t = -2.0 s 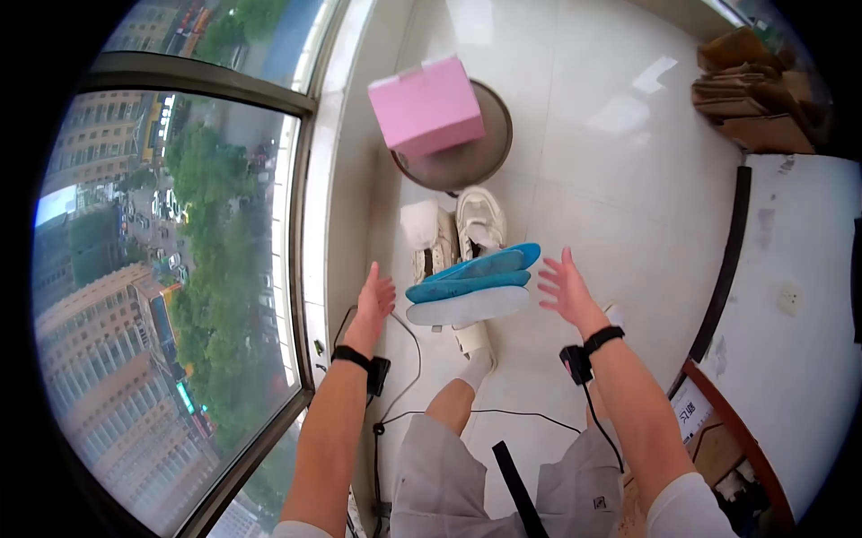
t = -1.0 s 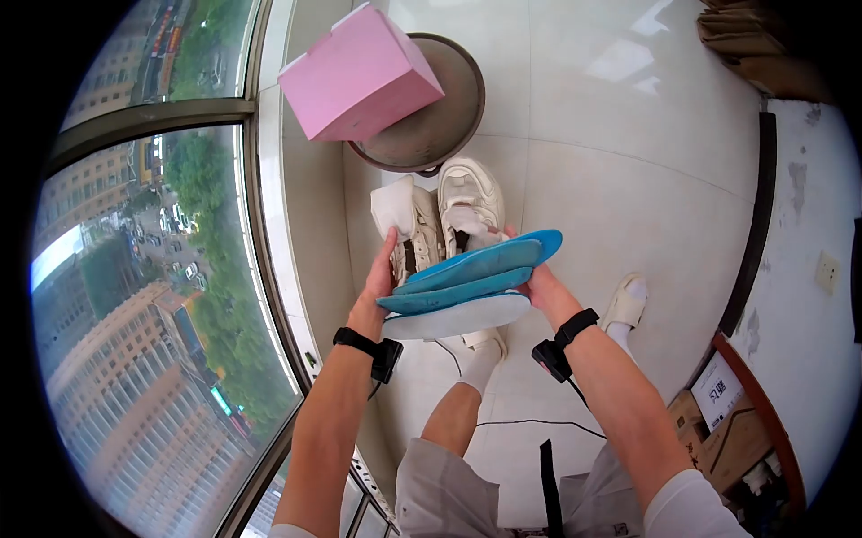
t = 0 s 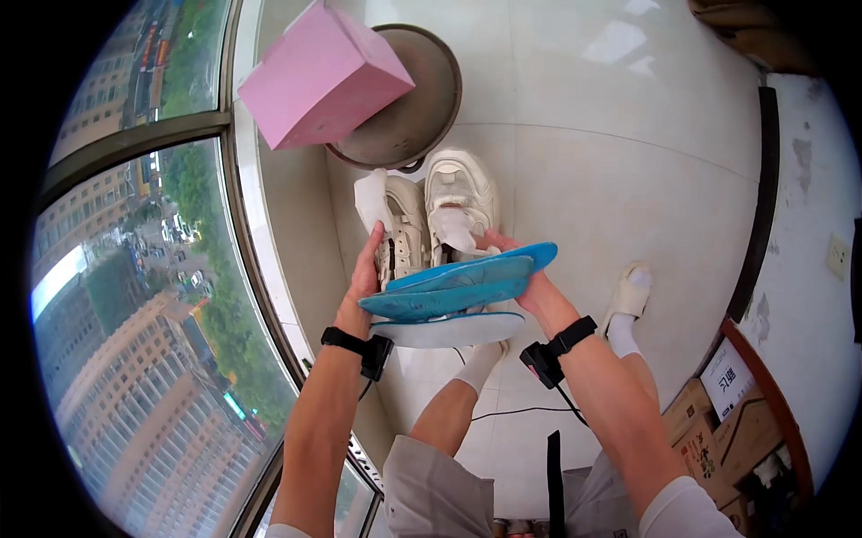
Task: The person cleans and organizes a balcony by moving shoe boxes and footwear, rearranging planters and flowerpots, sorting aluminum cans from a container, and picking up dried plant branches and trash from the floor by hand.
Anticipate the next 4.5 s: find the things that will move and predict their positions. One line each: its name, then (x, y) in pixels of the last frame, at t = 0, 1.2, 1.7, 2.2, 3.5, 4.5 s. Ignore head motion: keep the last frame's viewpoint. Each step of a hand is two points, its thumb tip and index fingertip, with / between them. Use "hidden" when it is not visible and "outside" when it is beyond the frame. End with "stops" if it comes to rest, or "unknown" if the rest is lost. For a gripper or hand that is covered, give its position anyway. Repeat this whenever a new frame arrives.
white sneakers with blue insoles on top: (438, 249) (763, 287) (752, 291) (767, 292) stops
round brown pan with pink box on top: (370, 91) (370, 91) (370, 91) (370, 91) (361, 79) (729, 97)
left hand: (377, 225)/(408, 229) (777, 262)/(756, 258) (770, 259)/(738, 254) (550, 155)/(535, 174) (294, 52)/(325, 74) (690, 24)/(697, 58)
right hand: (492, 234)/(474, 236) (767, 307)/(758, 299) (774, 321)/(762, 311) (732, 390)/(726, 393) (407, 29)/(448, 47) (767, 92)/(759, 117)

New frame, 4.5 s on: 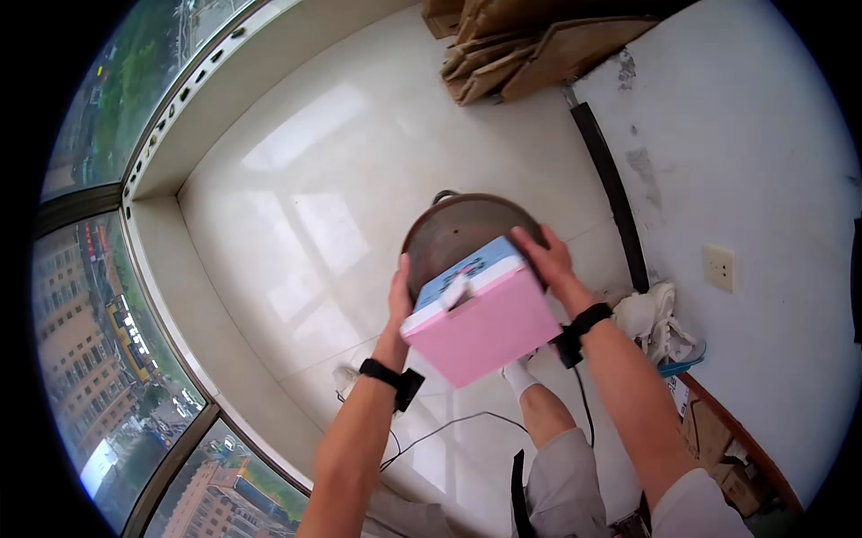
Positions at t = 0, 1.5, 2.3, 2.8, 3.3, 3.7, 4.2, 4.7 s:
round brown pan with pink box on top: (475, 280) (600, 232) (600, 232) hidden hidden hidden hidden hidden
left hand: (401, 256)/(436, 258) (510, 342)/(511, 341) outside unknown
right hand: (518, 233)/(542, 228) (655, 320)/(649, 315) outside unknown

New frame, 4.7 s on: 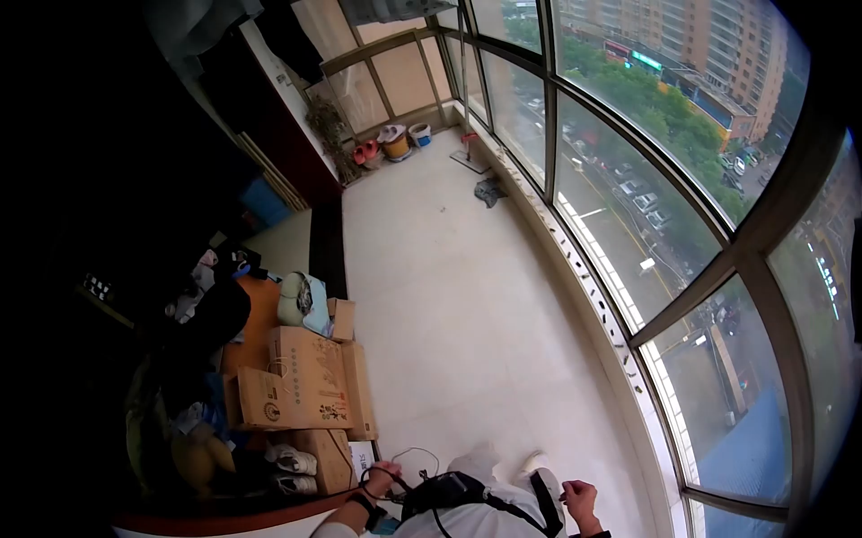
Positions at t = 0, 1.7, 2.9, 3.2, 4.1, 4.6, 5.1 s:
pair of fuzzy red slippers: (366, 153) (366, 153) (366, 153) (366, 153) (366, 154) (365, 143) (383, 130)
left hand: (400, 466)/(400, 470) (343, 252)/(343, 255) (328, 148)/(328, 150) (340, 138)/(341, 140) (366, 145)/(361, 149) (358, 133)/(359, 137) (376, 120)/(378, 123)
right hand: (565, 484)/(563, 488) (427, 181)/(428, 186) (378, 119)/(380, 122) (373, 121)/(376, 123) (387, 129)/(393, 131) (402, 120)/(402, 121) (403, 127)/(402, 132)

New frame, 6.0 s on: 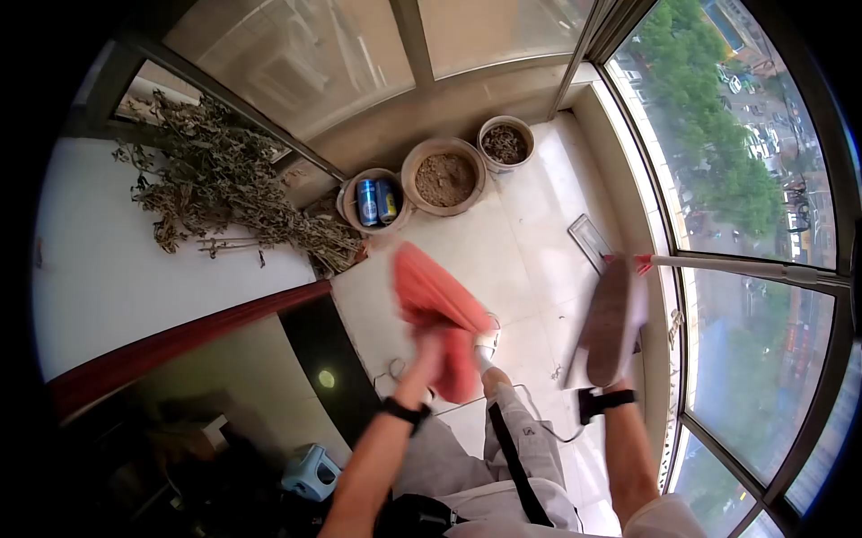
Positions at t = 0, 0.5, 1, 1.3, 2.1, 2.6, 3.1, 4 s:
pair of fuzzy red slippers: (439, 316) (358, 349) (360, 370) (327, 355) (467, 408) (420, 349) (514, 339) (265, 405)
pair of lilac slippers: (610, 320) (644, 343) (569, 399) (583, 383) (540, 424) (612, 369) (680, 360) (649, 443)
left hand: (436, 322)/(433, 311) (337, 365)/(341, 358) (330, 407)/(330, 390) (296, 395)/(301, 379) (406, 455)/(404, 433) (349, 430)/(347, 398) (376, 465)/(376, 422) (232, 465)/(240, 446)
right hand: (608, 324)/(596, 316) (633, 362)/(636, 348) (595, 430)/(580, 411) (591, 415)/(576, 393) (519, 415)/(515, 398) (624, 405)/(617, 380) (642, 440)/(639, 408) outside

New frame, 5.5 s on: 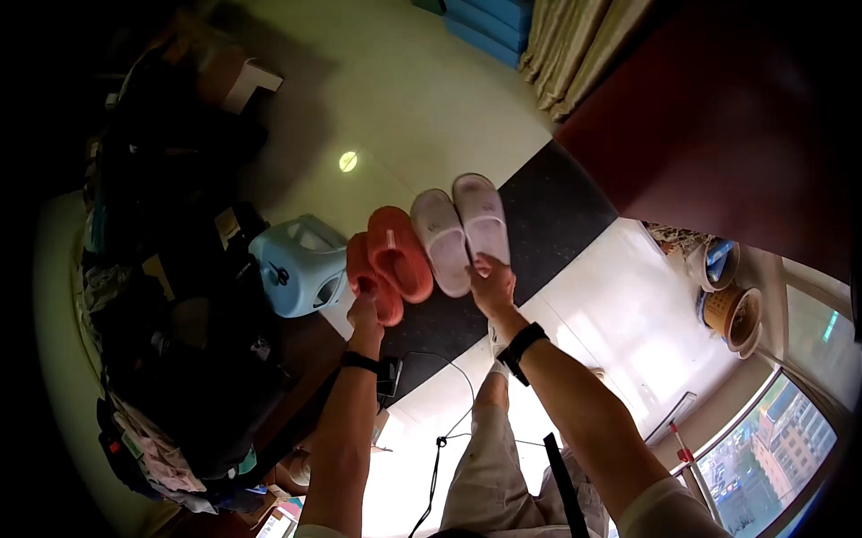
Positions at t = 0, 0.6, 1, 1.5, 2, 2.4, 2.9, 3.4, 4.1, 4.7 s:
pair of lilac slippers: (462, 235) (445, 213) stops
large yellow flowerpot with soil: (731, 317) (731, 317) (731, 317) (731, 317) (731, 317) (731, 317) (731, 317) (733, 313) (726, 321) (692, 353)
left hand: (376, 291)/(375, 286) (569, 345)/(567, 341) (698, 389)/(692, 388) (742, 391)/(736, 393) (760, 352)/(755, 354) (748, 369)/(743, 369) (758, 321)/(752, 316) (762, 293)/(750, 287) (755, 305)/(744, 301) (724, 334)/(715, 325)
right hand: (471, 268)/(483, 258) (639, 383)/(633, 382) (688, 448)/(682, 448) (693, 467)/(688, 465) (710, 439)/(704, 437) (709, 435)/(704, 433) (730, 383)/(725, 380) (739, 348)/(734, 349) (721, 360)/(720, 361) (688, 395)/(686, 395)

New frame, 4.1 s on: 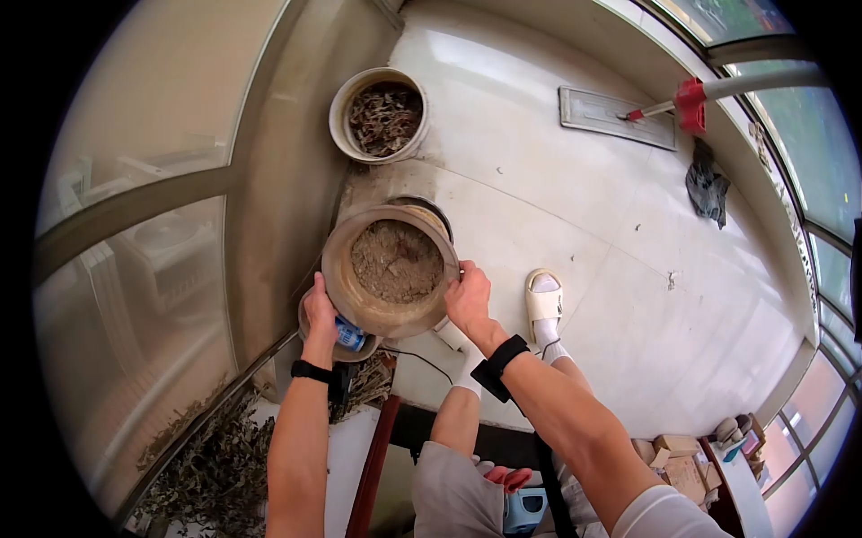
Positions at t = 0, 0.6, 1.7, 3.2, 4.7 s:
large yellow flowerpot with soil: (392, 268) (480, 311) (533, 366) (618, 452) (616, 452)
left hand: (319, 275)/(337, 281) (410, 323)/(412, 322) (501, 367)/(497, 363) (628, 456)/(623, 445) (597, 432)/(603, 424)
right hand: (454, 281)/(459, 266) (547, 331)/(551, 320) (576, 399)/(578, 390) (616, 476)/(618, 471) (605, 468)/(601, 462)

